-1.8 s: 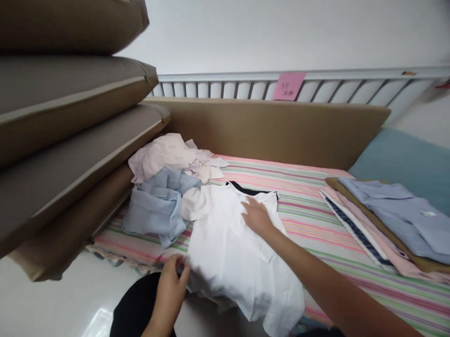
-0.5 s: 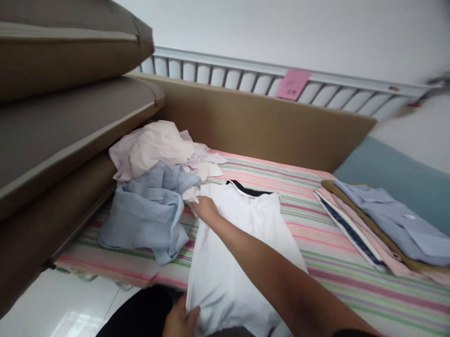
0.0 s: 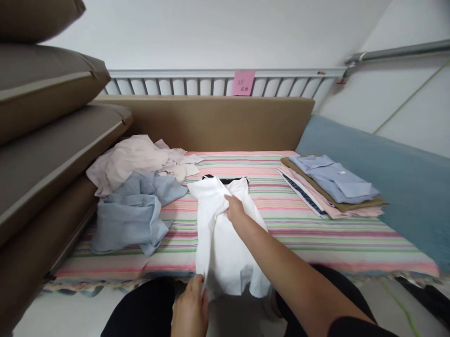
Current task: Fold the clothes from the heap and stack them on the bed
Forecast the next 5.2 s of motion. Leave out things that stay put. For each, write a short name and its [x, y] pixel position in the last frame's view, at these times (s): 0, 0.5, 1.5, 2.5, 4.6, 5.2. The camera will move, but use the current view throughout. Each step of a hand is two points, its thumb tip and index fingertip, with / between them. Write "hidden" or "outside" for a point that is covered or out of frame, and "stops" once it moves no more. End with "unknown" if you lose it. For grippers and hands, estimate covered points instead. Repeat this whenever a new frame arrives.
white blouse with black collar: [229, 239] [230, 236] [230, 224] [227, 227] [224, 228] [232, 235]
left hand: [201, 289]/[205, 280] [211, 288]/[216, 284] [226, 246]/[226, 247] [228, 243]/[226, 246] [229, 247]/[225, 254] [195, 287]/[189, 286]
right hand: [223, 193]/[223, 189] [229, 195]/[228, 190] [213, 188]/[214, 187] [205, 180]/[204, 180] [200, 183]/[201, 181] [282, 242]/[278, 241]

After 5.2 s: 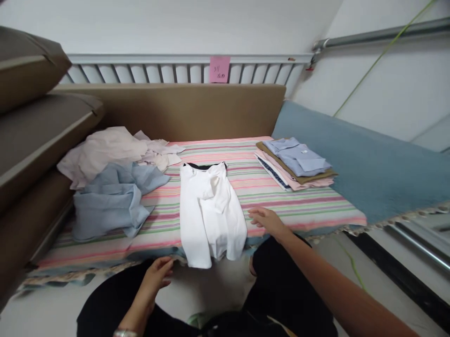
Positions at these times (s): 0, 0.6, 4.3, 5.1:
white blouse with black collar: [210, 212] [212, 214] [228, 251] [212, 197]
left hand: [175, 256]/[172, 258] [198, 261]/[196, 261] [190, 291]/[194, 297] [190, 170]/[194, 171]
right hand: [250, 212]/[248, 212] [242, 243]/[242, 243] [299, 301]/[271, 269] [224, 167]/[226, 171]

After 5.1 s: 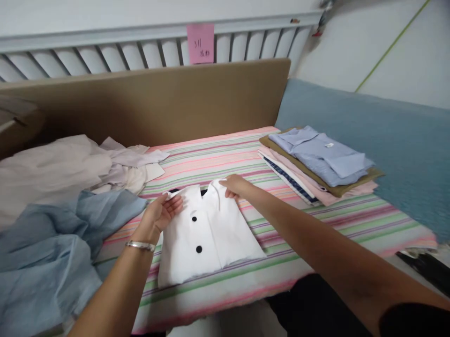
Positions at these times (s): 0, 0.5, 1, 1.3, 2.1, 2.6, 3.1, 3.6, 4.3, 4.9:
white blouse with black collar: [205, 234] [202, 233] [198, 235] stops
left hand: [170, 195]/[176, 195] [157, 204]/[154, 201] [166, 194]/[166, 195] [162, 192]/[161, 193] [162, 203]/[158, 202] [195, 222]/[192, 204] [197, 224]/[193, 204] [163, 249]/[159, 227] outside/[140, 310] [164, 268]/[165, 275]
right hand: [218, 181]/[222, 186] [221, 211]/[214, 211] [199, 221]/[192, 205] [197, 230]/[194, 213] [209, 199]/[207, 185] [206, 207]/[208, 192] [208, 208]/[208, 192] [205, 229]/[205, 206] [227, 271]/[213, 249] [234, 264]/[220, 245]

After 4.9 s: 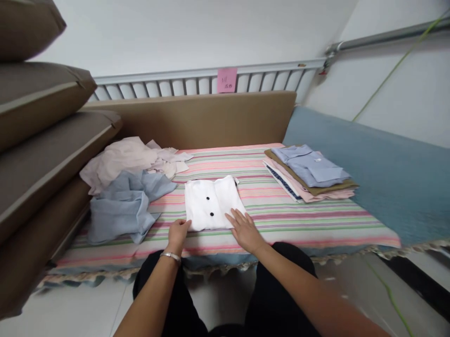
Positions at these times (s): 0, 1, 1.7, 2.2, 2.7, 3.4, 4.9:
right hand: [234, 227]/[226, 214] [236, 183]/[233, 188] [234, 183]/[233, 187] [236, 183]/[234, 187] [208, 203]/[205, 193] [206, 208]/[204, 198] unknown

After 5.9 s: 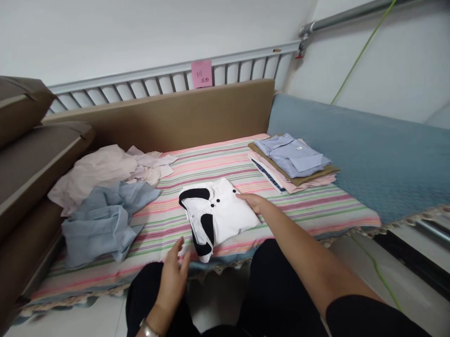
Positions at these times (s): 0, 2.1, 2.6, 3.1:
white blouse with black collar: [217, 213] [217, 226] [198, 239] [196, 243]
left hand: [186, 252]/[182, 239] [192, 223]/[191, 225] [169, 219]/[168, 211] [185, 275]/[196, 266]
right hand: [235, 197]/[232, 201] [240, 225]/[239, 222] [214, 254]/[213, 253] [211, 259]/[211, 257]

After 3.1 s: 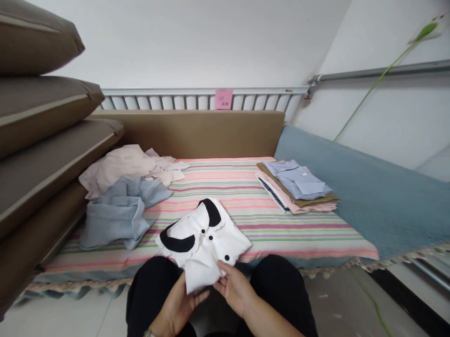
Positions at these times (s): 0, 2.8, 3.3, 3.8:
white blouse with black collar: [204, 243] [209, 245] [293, 173] [305, 176]
right hand: [218, 259]/[218, 259] [223, 242]/[217, 230] [317, 170]/[310, 165] [314, 185]/[316, 188]

